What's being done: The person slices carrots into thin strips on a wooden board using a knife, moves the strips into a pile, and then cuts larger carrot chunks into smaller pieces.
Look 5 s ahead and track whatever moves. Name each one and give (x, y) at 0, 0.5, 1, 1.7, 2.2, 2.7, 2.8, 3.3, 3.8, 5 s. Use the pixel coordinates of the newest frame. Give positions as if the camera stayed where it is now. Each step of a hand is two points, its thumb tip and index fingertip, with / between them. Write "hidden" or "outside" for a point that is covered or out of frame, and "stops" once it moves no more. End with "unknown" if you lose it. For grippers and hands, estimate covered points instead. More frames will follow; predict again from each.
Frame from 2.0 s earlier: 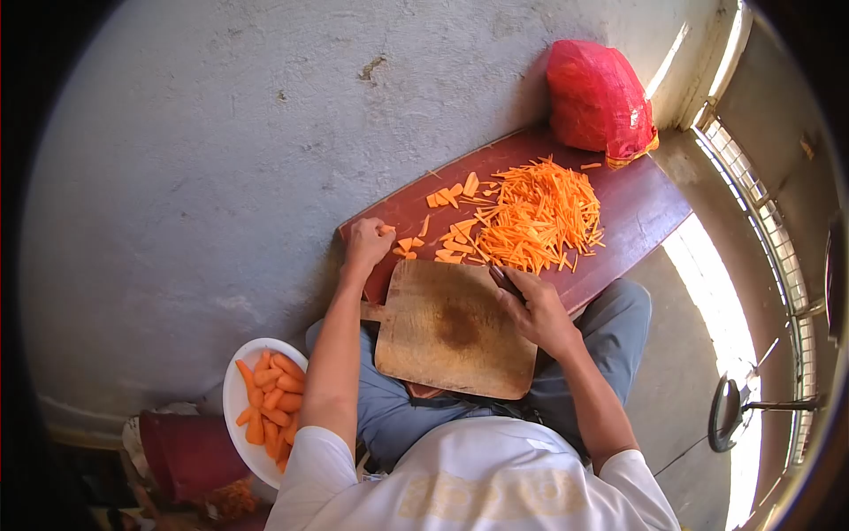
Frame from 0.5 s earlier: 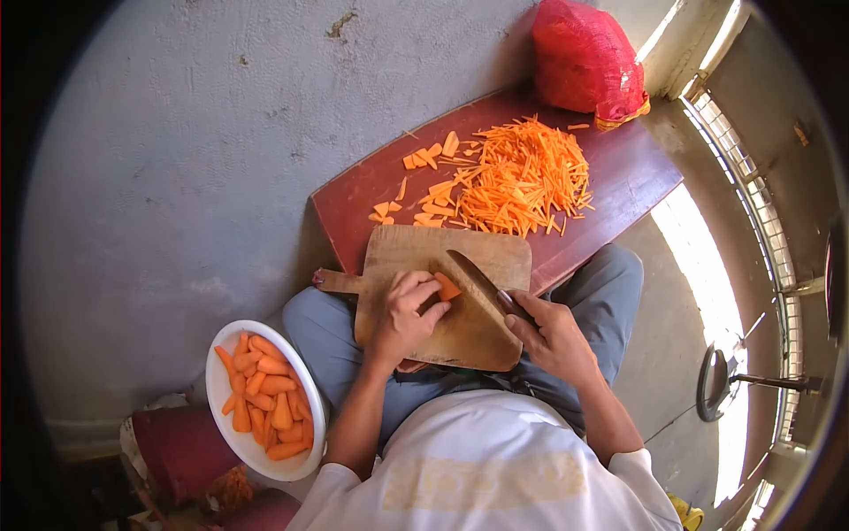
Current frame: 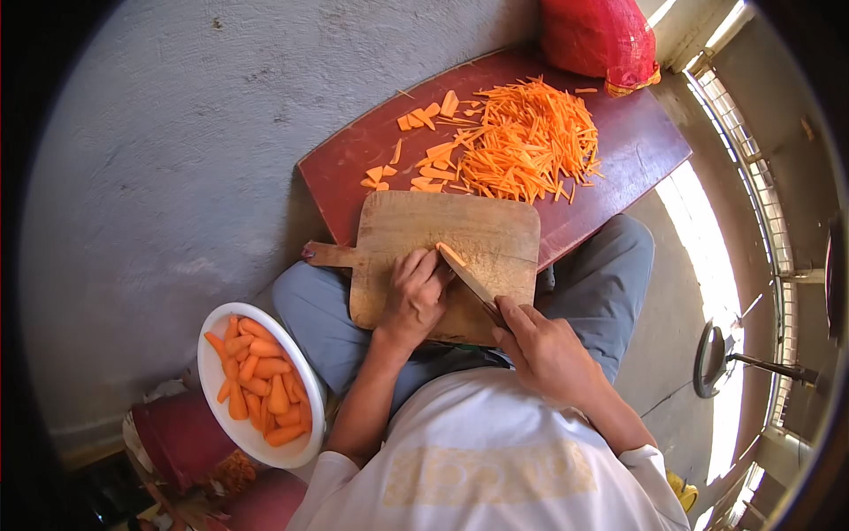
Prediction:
kitchen knife with dark blade: (478, 288) (472, 280) (460, 261) (456, 261) (446, 256) (454, 265) (457, 270) (443, 259) (449, 270) (499, 186)
left hand: (444, 281)/(453, 264) (439, 284)/(452, 263) (435, 278)/(446, 265) (435, 276)/(447, 265) (438, 278)/(447, 263) (442, 273)/(447, 263) (441, 273)/(445, 265) (436, 278)/(445, 268) (433, 284)/(441, 266) (413, 250)/(410, 247)
right hand: (501, 338)/(501, 302) (490, 324)/(492, 295) (482, 301)/(483, 279) (477, 301)/(480, 283) (464, 293)/(464, 270) (475, 308)/(480, 290) (476, 312)/(475, 291) (465, 297)/(465, 277) (469, 310)/(473, 293) (522, 206)/(527, 202)

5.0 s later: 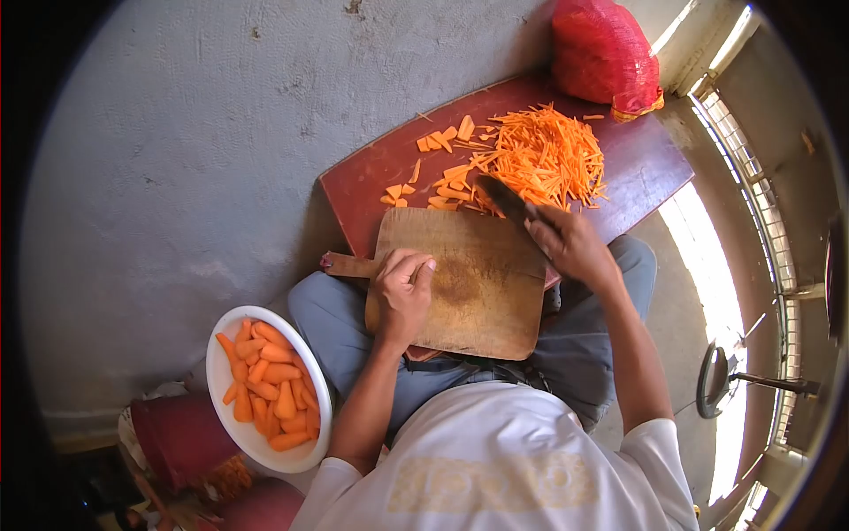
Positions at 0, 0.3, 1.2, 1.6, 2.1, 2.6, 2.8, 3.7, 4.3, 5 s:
kitchen knife with dark blade: (512, 206) (541, 204) (512, 269) (501, 267) (461, 260) (470, 275) (469, 274) (478, 301) (483, 305) (472, 293)
stack of carrot slices: (455, 174) (455, 174) (466, 266) (464, 287) (468, 292) (461, 284) (460, 283) (463, 287) stops
left hand: (430, 263)/(427, 260) (442, 200)/(437, 178) (459, 277)/(459, 257) (458, 301)/(458, 284) (461, 304)/(459, 279) (465, 310)/(466, 290) (463, 307)/(463, 295) (455, 318)/(463, 296) stops
right hand: (533, 224)/(537, 221) (565, 208)/(555, 209) (531, 293)/(523, 279) (521, 297)/(513, 282) (484, 291)/(479, 269) (483, 308)/(482, 285) (487, 308)/(484, 282) (496, 349)/(496, 322) (497, 339)/(496, 320) (491, 329)/(490, 311)

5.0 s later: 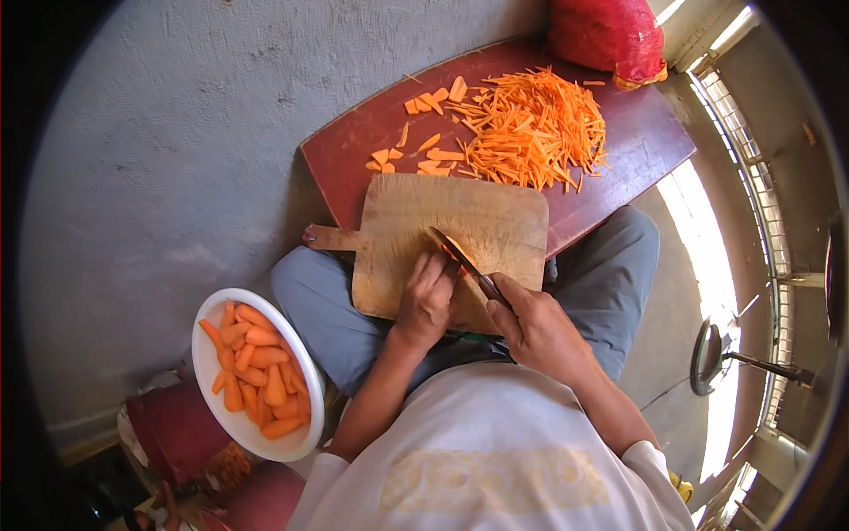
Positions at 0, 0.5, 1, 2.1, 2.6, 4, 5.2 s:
kitchen knife with dark blade: (470, 267) (462, 264) (463, 267) (555, 155) (551, 154) (478, 234) (460, 242)
stack of carrot slices: (458, 90) (458, 90) (458, 90) (458, 90) (460, 85) (462, 238) (454, 239)
left hand: (447, 287)/(458, 262) (449, 286)/(456, 262) (445, 286)/(453, 268) (438, 124)/(431, 104) (462, 99)/(441, 88) (456, 255)/(458, 240) (450, 273)/(456, 245)
right hand: (491, 307)/(489, 286) (485, 302)/(484, 285) (484, 304)/(483, 287) (578, 161)/(560, 155) (568, 168)/(553, 165) (501, 268)/(493, 245) (485, 288)/(487, 269)

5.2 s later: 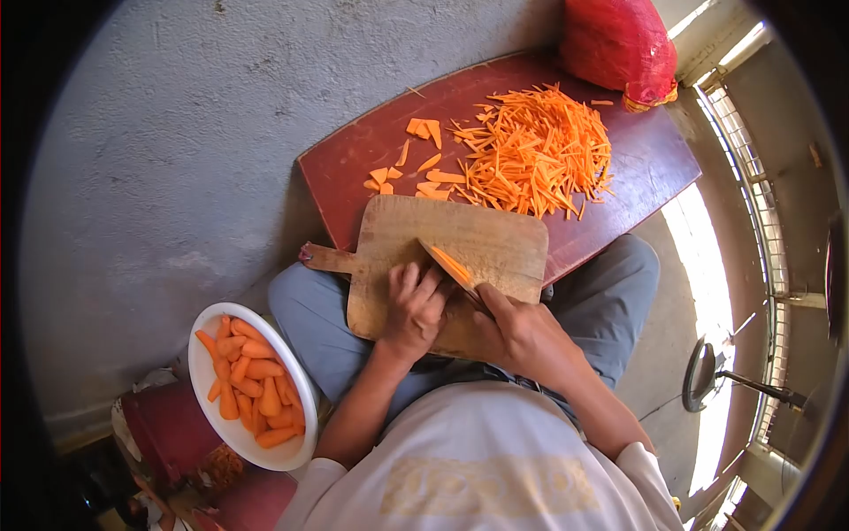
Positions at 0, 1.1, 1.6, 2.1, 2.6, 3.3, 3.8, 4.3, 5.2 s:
kitchen knife with dark blade: (456, 275) (451, 277) (453, 283) (460, 299) (534, 187) (481, 291) (470, 278) (477, 298) (464, 283)
stack of carrot slices: (450, 268) (448, 266) (447, 270) (447, 273) (417, 298) (457, 277) (457, 275) stops
left hand: (446, 300)/(452, 273) (447, 301)/(447, 278) (446, 302)/(446, 275) (432, 287)/(433, 274) (420, 307)/(420, 287) (454, 287)/(462, 268) (447, 299)/(463, 272) (442, 287)/(460, 270) (448, 289)/(458, 273)
right hand: (479, 323)/(482, 302) (473, 322)/(477, 303) (473, 325)/(472, 300) (483, 335)/(479, 314) (551, 218)/(548, 211) (499, 335)/(502, 314) (485, 319)/(492, 302) (493, 343)/(497, 321) (481, 322)/(483, 305)

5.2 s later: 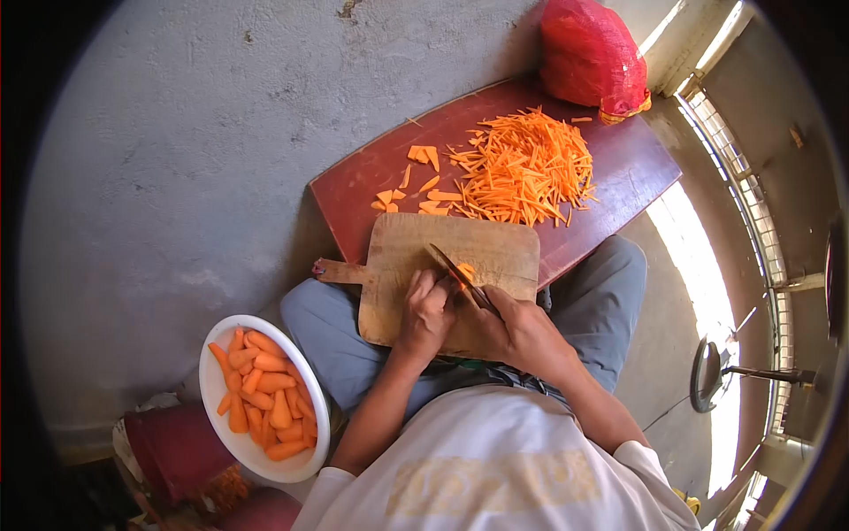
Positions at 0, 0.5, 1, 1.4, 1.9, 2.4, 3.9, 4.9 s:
kitchen knife with dark blade: (466, 281) (461, 281) (469, 294) (533, 179) (530, 188) (528, 190) (483, 290) (478, 279)
stack of carrot slices: (423, 155) (423, 155) (423, 155) (423, 155) (423, 155) (419, 168) (461, 271) (459, 272)
left hand: (451, 294)/(460, 277) (448, 293)/(454, 286) (442, 291)/(446, 289) (448, 275)/(449, 263) (424, 166)/(423, 141) (426, 182)/(415, 162) (462, 299)/(466, 274) (446, 294)/(463, 273)
right hand: (483, 316)/(484, 301) (479, 313)/(484, 302) (492, 322)/(490, 311) (551, 186)/(544, 192) (550, 191)/(533, 188) (545, 191)/(528, 190) (502, 338)/(503, 308) (496, 319)/(497, 300)

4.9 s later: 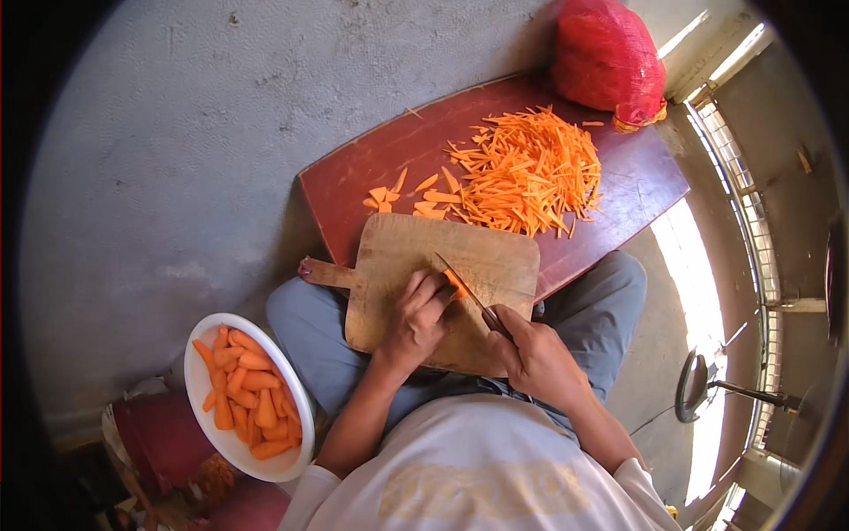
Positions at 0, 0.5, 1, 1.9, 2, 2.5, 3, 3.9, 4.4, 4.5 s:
kitchen knife with dark blade: (474, 296) (461, 286) (458, 289) (453, 285) (452, 286) (455, 296) (449, 286) (458, 306) (540, 188) (546, 186)
left hand: (438, 305)/(458, 285) (437, 306)/(459, 286) (437, 305)/(457, 286) (434, 311)/(453, 289) (433, 310)/(452, 289) (436, 309)/(452, 291) (439, 304)/(447, 295) (407, 282)/(406, 278) (465, 253)/(462, 244) (474, 233)/(474, 222)
right hand: (490, 340)/(492, 320) (477, 333)/(483, 317) (473, 330)/(480, 313) (472, 327)/(474, 309) (472, 324)/(474, 306) (473, 335)/(477, 317) (468, 324)/(470, 307) (484, 328)/(481, 319) (563, 208)/(546, 191) (563, 215)/(550, 193)

